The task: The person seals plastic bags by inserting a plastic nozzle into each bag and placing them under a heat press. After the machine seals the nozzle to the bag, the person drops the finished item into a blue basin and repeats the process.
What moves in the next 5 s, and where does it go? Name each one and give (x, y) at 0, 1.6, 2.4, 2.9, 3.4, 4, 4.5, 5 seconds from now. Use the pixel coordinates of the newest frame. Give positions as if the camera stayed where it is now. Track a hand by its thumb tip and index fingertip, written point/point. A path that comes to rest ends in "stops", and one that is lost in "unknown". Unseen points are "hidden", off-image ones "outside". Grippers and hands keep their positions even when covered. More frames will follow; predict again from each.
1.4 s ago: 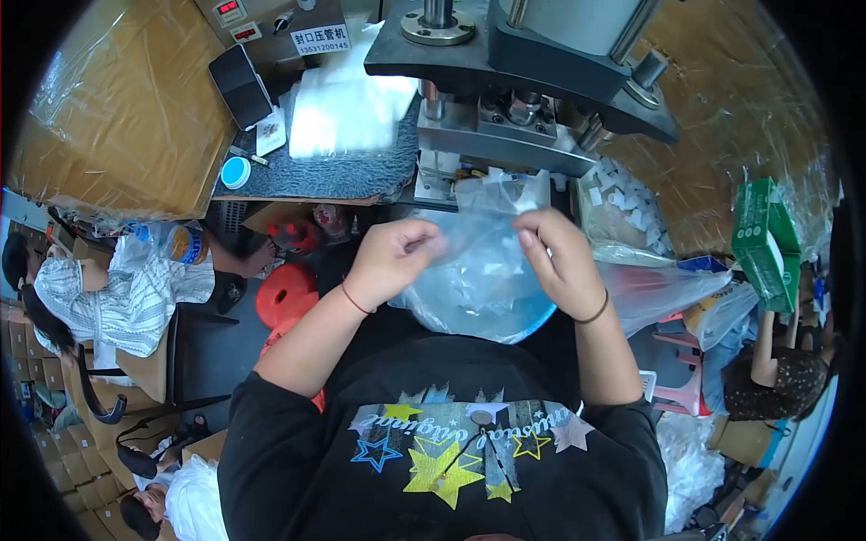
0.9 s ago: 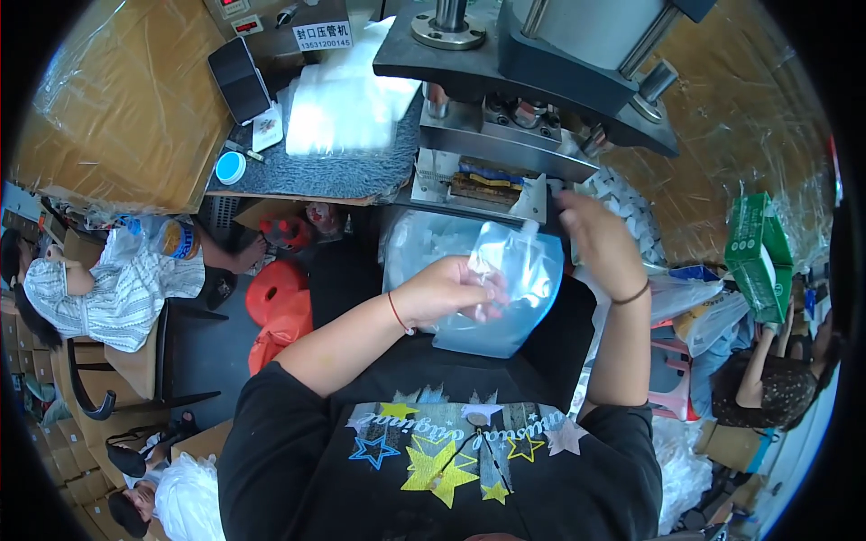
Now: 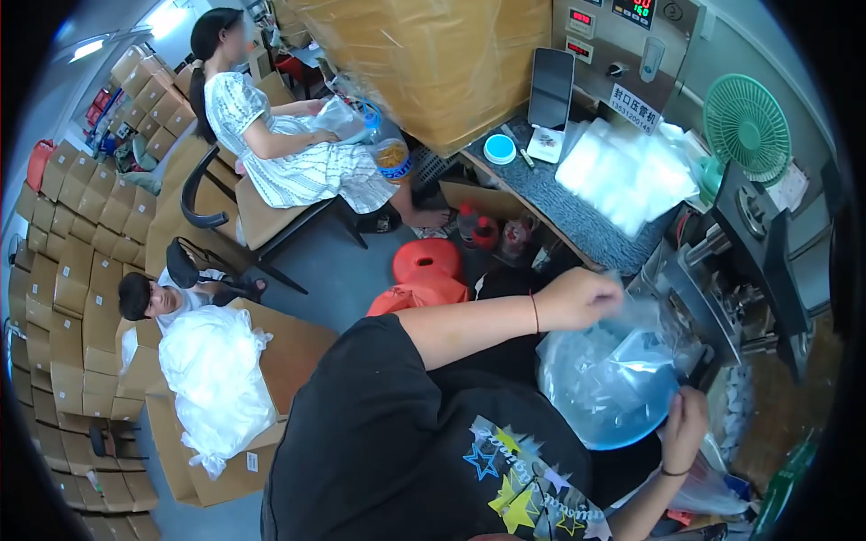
clear plastic pouch: (631, 316) (628, 373) hidden hidden hidden hidden hidden hidden
clear plastic pouch: hidden (614, 322) (630, 375) (630, 363) hidden hidden hidden hidden
clear plastic pouch: hidden hidden hidden (600, 190) (637, 361) (635, 359) (633, 358) hidden
clear plastic pouch: hidden hidden hidden hidden hidden hidden (599, 229) (638, 376)
white plastic nozzle: hidden (657, 385) (679, 331) hidden hidden hidden hidden hidden
white plastic nozzle: hidden hidden hidden (729, 392) (692, 348) (681, 316) hidden hidden
white plastic nozzle: hidden hidden hidden hidden hidden hidden (728, 409) (673, 344)
left hand: (613, 305)/(614, 305) (603, 303)/(606, 300) (639, 367)/(643, 367) (605, 233)/(620, 209) (618, 352)/(616, 353) (640, 356)/(645, 355) (599, 268)/(618, 241) (624, 365)/(621, 365)
right hand: (685, 398)/(686, 393) (677, 391)/(681, 385) (727, 395)/(737, 384) (726, 398)/(735, 392) (685, 362)/(688, 360) (716, 410)/(726, 405) (725, 412)/(735, 405) (686, 357)/(686, 352)

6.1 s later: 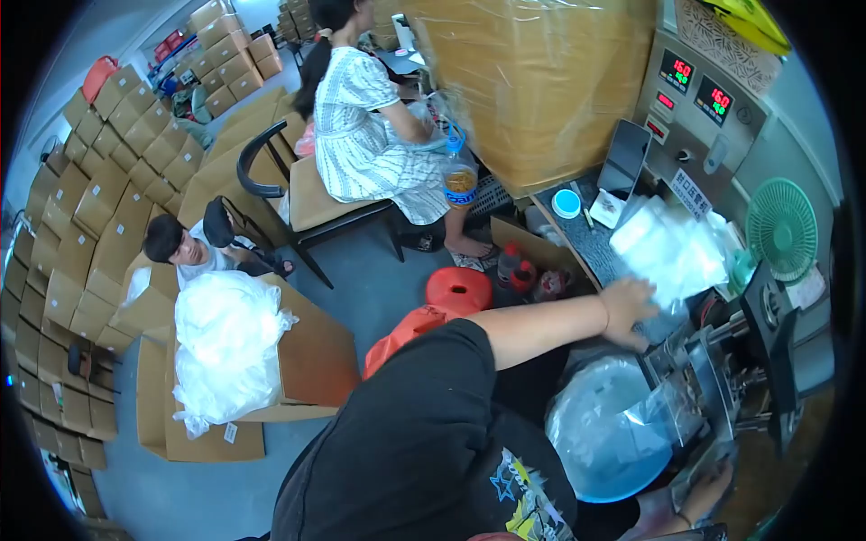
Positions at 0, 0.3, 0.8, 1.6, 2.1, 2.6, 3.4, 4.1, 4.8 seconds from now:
clear plastic pouch: (659, 319) (661, 371) (641, 471) (643, 417) (624, 451) (621, 453) (641, 414) hidden hidden
clear plastic pouch: hidden hidden hidden hidden hidden hidden (639, 270) (635, 438) hidden
white plastic nozzle: hidden hidden hidden (689, 394) (673, 442) (675, 427) hidden hidden hidden
white plastic nozzle: hidden hidden hidden hidden hidden hidden (720, 479) (679, 434) hidden
left hand: (638, 334)/(655, 305) (634, 369)/(637, 364) (630, 466)/(627, 474) (640, 417)/(644, 420) (620, 454)/(623, 457) (622, 450)/(627, 453) (628, 311)/(643, 286) (639, 433)/(633, 441) (677, 349)/(681, 320)
right hand: (717, 469)/(723, 463) (708, 464)/(710, 462) (693, 458)/(686, 455) (717, 459)/(722, 457) (685, 437)/(682, 433) (713, 450)/(722, 442) (719, 478)/(730, 475) (682, 436)/(683, 430) (712, 480)/(726, 470)

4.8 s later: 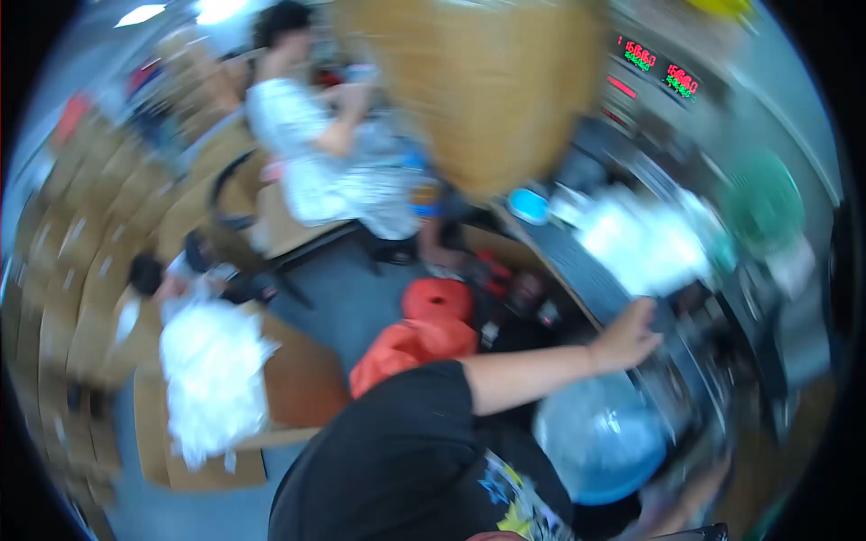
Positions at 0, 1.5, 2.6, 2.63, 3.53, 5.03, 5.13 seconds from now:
clear plastic pouch: hidden hidden (617, 340) (623, 367) (633, 415) outside outside
blue plastic basin: (601, 436) (601, 436) (601, 436) (601, 436) (601, 436) (601, 427) (591, 415)
left hand: (660, 344)/(661, 313) (623, 431)/(623, 435) (603, 346)/(603, 344) (604, 357)/(601, 360) (639, 403)/(642, 408) (568, 420)/(597, 402) (545, 423)/(565, 407)
right hand: (710, 466)/(725, 455) (708, 458)/(721, 453) (704, 463)/(711, 457) (703, 459)/(708, 453) (644, 483)/(645, 481) outside outside

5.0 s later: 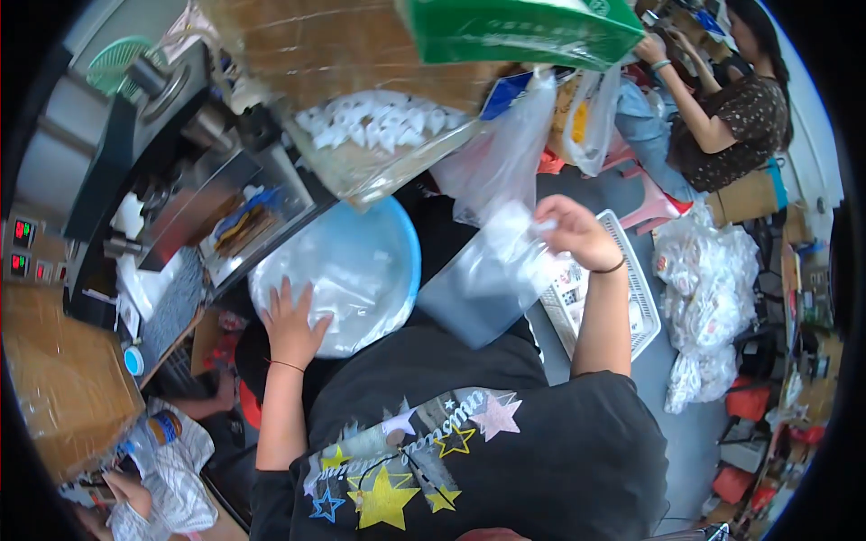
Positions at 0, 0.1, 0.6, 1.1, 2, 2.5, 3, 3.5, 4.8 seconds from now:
clear plastic pouch: (487, 281) (556, 225) (599, 129) hidden hidden hidden hidden hidden hidden
clear plastic pouch: hidden hidden hidden hidden hidden hidden hidden (200, 316) (315, 308)
large translucent plastic bag: (503, 160) (503, 160) (503, 160) (512, 160) (517, 178) (519, 177) (251, 252) stops
left hand: (325, 316)/(307, 283) (341, 330)/(329, 303) (343, 327)/(334, 312) (461, 235)/(435, 184) (488, 250)/(480, 264) (355, 306)/(351, 277) (175, 238)/(155, 226) (212, 316)/(198, 299) (318, 314)/(335, 314)
right hand: (547, 237)/(539, 216) (602, 214)/(603, 199) (583, 129)/(587, 128) (529, 198)/(528, 197) (494, 196)/(494, 194) (533, 198)/(535, 199) (361, 299)/(359, 292) (355, 138)/(349, 130) (291, 236)/(279, 231)

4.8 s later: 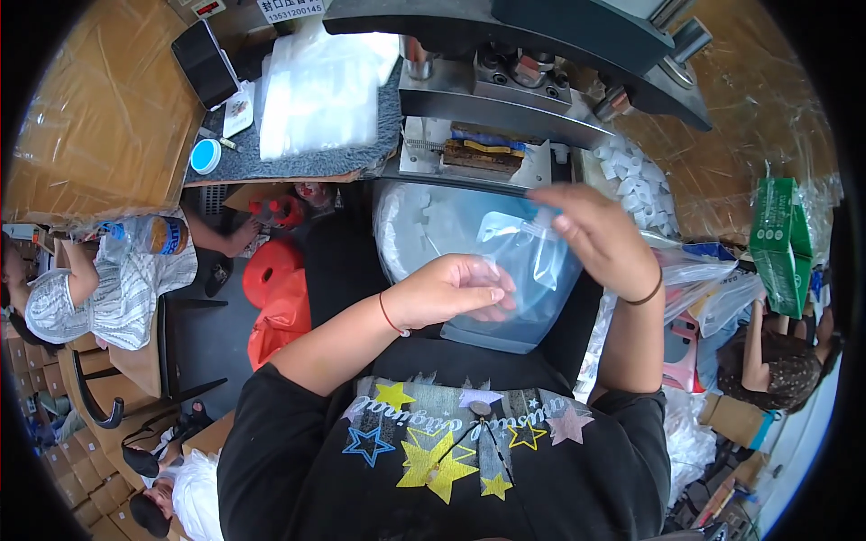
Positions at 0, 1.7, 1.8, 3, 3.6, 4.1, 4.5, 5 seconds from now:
clear plastic pouch: hidden (522, 277) (519, 271) (479, 218) (475, 239) hidden hidden hidden
clear plastic pouch: hidden hidden hidden hidden (455, 207) (526, 273) (531, 269) (498, 268)
white plastic nozzle: hidden hidden hidden hidden (530, 215) (560, 207) (564, 210) (524, 200)
left hand: (501, 285)/(506, 294) (502, 272)/(508, 276) (503, 274)/(507, 275) (450, 181)/(448, 167) (419, 221)/(420, 221) (494, 265)/(501, 272) (506, 268)/(512, 275) (494, 268)/(501, 262)
right hand: (560, 219)/(543, 200) (558, 218)/(562, 223) (557, 216)/(560, 222) (607, 193)/(606, 172) (538, 220)/(537, 200) (557, 218)/(553, 206) (566, 214)/(563, 214) (613, 192)/(614, 177)

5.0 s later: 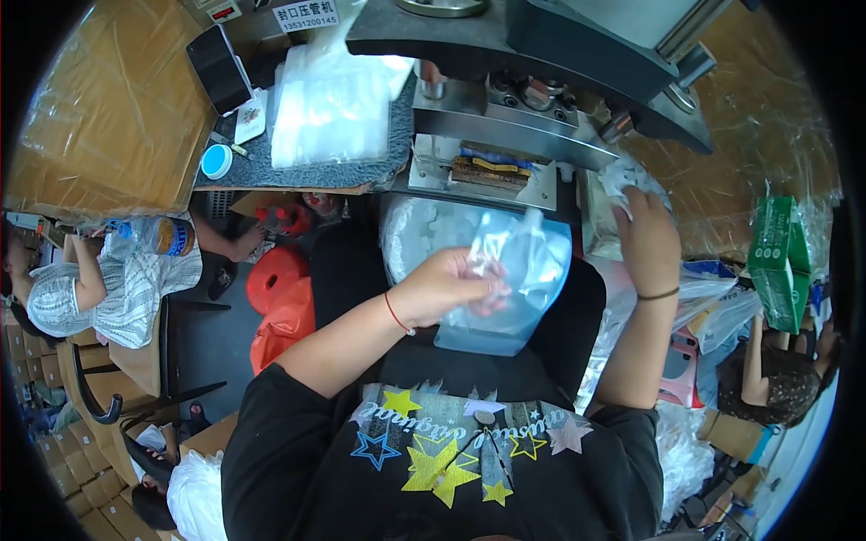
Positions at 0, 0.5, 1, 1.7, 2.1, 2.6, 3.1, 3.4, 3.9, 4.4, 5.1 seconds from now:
clear plastic pouch: (503, 284) (492, 239) (492, 239) hidden hidden hidden hidden hidden hidden hidden hidden
clear plastic pouch: hidden (335, 131) (479, 223) (507, 278) (516, 292) (513, 297) (488, 232) (490, 226) hidden hidden hidden
clear plastic pouch: hidden hidden hidden hidden hidden hidden hidden (355, 170) (500, 269) (493, 254) (482, 234)
white plastic nozzle: (532, 220) (521, 200) (508, 179) hidden hidden hidden hidden hidden hidden hidden hidden
white plastic nozzle: hidden hidden (559, 229) (542, 236) (555, 246) (555, 245) hidden hidden hidden hidden hidden
white plastic nozzle: hidden hidden hidden hidden hidden hidden hidden hidden (513, 220) (510, 180) hidden
left hand: (500, 284)/(507, 279) (387, 159)/(366, 127) (443, 242)/(442, 240) (499, 283)/(501, 288) (508, 287)/(514, 293) (507, 302)/(515, 302) (461, 205)/(456, 186) (377, 191)/(373, 159) (480, 270)/(483, 270) (488, 252)/(499, 244) (382, 208)/(386, 200)
right hand: (618, 213)/(619, 198) (622, 213)/(626, 198) (557, 233)/(553, 226) (559, 234)/(557, 232) (569, 236)/(565, 234) (577, 225)/(570, 210) (606, 202)/(610, 192) (628, 203)/(631, 192) (528, 226)/(529, 220) (609, 201)/(607, 181) (566, 232)/(567, 210)

